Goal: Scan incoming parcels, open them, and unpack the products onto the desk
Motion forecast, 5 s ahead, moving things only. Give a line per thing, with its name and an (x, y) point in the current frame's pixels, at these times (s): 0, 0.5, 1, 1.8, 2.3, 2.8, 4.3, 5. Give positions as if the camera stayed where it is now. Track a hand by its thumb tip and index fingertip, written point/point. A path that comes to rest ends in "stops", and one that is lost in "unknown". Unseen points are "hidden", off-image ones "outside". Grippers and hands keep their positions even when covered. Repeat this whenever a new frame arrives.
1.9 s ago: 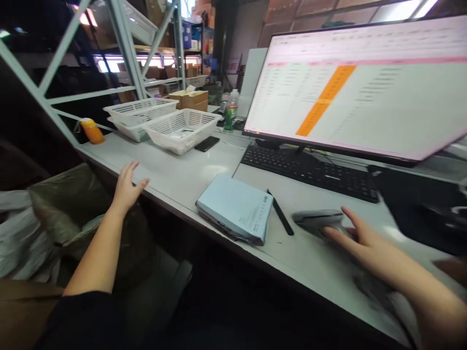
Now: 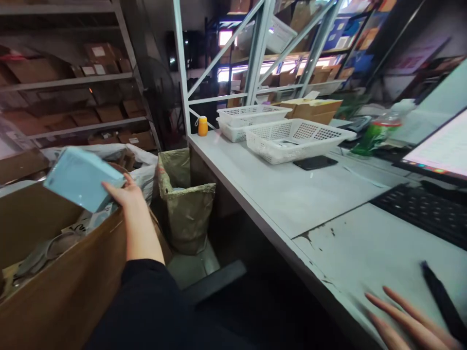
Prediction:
yellow padded mailer: hidden hidden hidden (330, 208) (339, 208) (362, 211) (325, 200) (324, 200)

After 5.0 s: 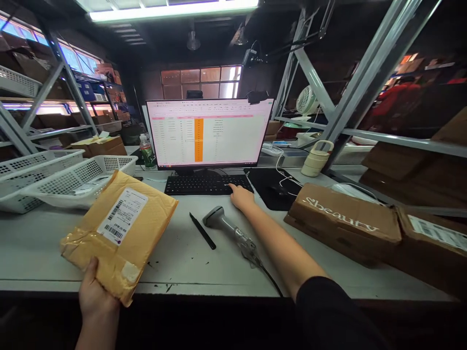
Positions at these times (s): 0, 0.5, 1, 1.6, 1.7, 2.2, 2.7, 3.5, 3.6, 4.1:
black utility knife: (203, 231) (194, 217) (200, 217) (211, 218) (205, 233) (193, 222) (195, 245) (180, 254) (175, 257) (176, 258)
yellow padded mailer: (121, 231) (132, 228) (152, 232) (165, 232) (165, 241) (175, 259) (175, 276) stops
left hand: (98, 256)/(102, 241) (99, 253)/(109, 238) (104, 256)/(107, 247) (142, 274)/(106, 248) (142, 274)/(120, 247) (128, 287)/(139, 262) (123, 285)/(135, 267) (108, 281)/(123, 271) (106, 283)/(120, 279) (110, 287)/(118, 285)
right hand: (228, 196)/(231, 189) (201, 223)/(193, 218) (196, 226)/(192, 224) (191, 233)/(195, 227) (189, 245)/(192, 237) (195, 229)/(190, 223) (196, 252)/(198, 242) (158, 277)/(145, 275) (151, 283)/(139, 280) (147, 280)/(139, 279)

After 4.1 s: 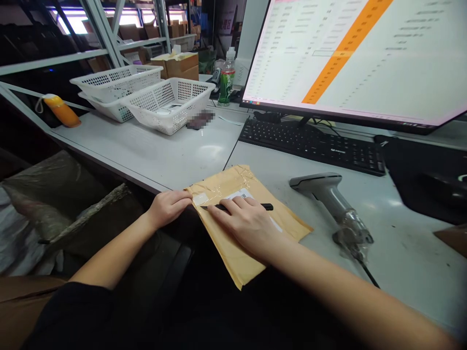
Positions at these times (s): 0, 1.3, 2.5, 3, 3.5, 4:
black utility knife: (244, 206) (256, 205) (266, 208) (269, 206) (283, 205) (269, 205)
yellow padded mailer: (244, 224) (245, 227) (231, 234) stops
left hand: (186, 202)/(191, 204) (195, 211)/(200, 211) (204, 192)/(215, 183) (202, 193)/(208, 187) stops
right hand: (222, 213)/(213, 209) (227, 208)/(220, 207) (238, 207)/(229, 205) (233, 203)/(226, 201) (245, 203)/(234, 199) (229, 202)/(224, 201)

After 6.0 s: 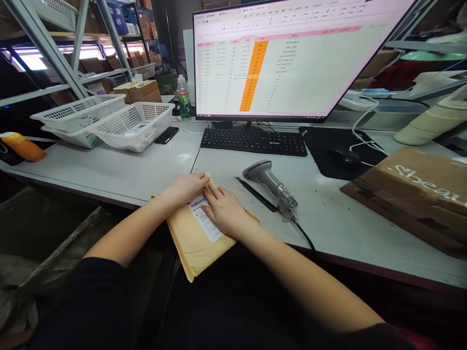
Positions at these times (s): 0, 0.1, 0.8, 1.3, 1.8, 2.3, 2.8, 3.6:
yellow padded mailer: (204, 227) (205, 226) (200, 223) (200, 222) (199, 216) (198, 209) (208, 220) (209, 229)
left hand: (202, 187)/(208, 182) (201, 187)/(207, 182) (188, 175)/(192, 170) (194, 182)/(200, 177) (175, 170)/(175, 168) (181, 168)/(187, 157) (192, 175)/(201, 165) (175, 146)/(178, 137)
right hand: (202, 207)/(203, 190) (203, 207)/(203, 191) (203, 209)/(202, 194) (203, 209)/(202, 194) (206, 207)/(205, 191) (219, 192)/(217, 175) (224, 194)/(215, 182) (220, 218)/(222, 223)

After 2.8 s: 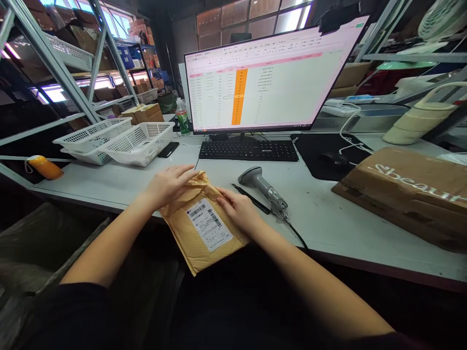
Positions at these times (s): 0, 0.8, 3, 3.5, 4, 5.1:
yellow padded mailer: (205, 223) (205, 231) hidden (129, 203) stops
glossy tan product envelope: hidden hidden (208, 195) (191, 212) (195, 212) (169, 188)
left hand: (189, 183)/(197, 173) (174, 159)/(177, 151) unknown
right hand: (218, 199)/(211, 189) (214, 219)/(218, 225) (234, 184)/(233, 176) (211, 186)/(206, 178) (222, 181)/(215, 179) (256, 185)/(262, 169)

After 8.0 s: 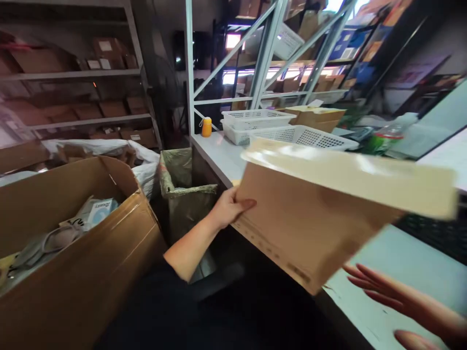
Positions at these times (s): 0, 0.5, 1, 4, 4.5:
glossy tan product envelope: (321, 214) (316, 229) (96, 179) hidden hidden
left hand: (260, 203)/(256, 192) (277, 223)/(267, 208) (136, 169)/(114, 168) unknown

